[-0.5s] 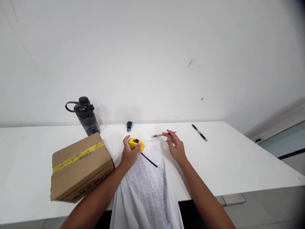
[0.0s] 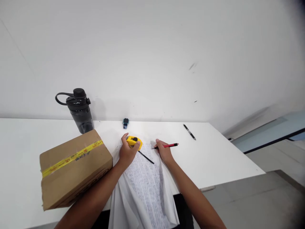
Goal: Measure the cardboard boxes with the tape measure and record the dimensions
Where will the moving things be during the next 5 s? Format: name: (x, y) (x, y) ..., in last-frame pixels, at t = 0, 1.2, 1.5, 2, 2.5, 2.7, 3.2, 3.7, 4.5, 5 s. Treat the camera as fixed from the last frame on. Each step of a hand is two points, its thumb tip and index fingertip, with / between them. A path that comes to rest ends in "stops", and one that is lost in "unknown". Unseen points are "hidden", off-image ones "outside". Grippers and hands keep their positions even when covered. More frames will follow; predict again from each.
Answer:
yellow tape measure: (134, 142) (135, 143) (135, 143) (136, 143) (137, 144) (140, 145) (136, 146) (137, 148) (94, 162) (106, 157)
red pen: (166, 146) (164, 148) (164, 148) (164, 148) (165, 147) (166, 146) (152, 153) (158, 183) stops
left hand: (137, 141)/(127, 134) (139, 144)/(131, 135) (139, 144)/(135, 137) (139, 144)/(136, 137) (142, 147)/(138, 137) (144, 150)/(141, 140) (138, 149)/(138, 142) (136, 151)/(135, 141) outside (18, 178)/(23, 170)
right hand: (157, 139)/(154, 148) (154, 143)/(155, 151) (154, 144)/(155, 151) (154, 144)/(155, 151) (155, 144)/(156, 151) (156, 141)/(155, 147) (152, 147)/(145, 138) (131, 154)/(133, 141) (104, 170)/(98, 159) (114, 167)/(103, 153)

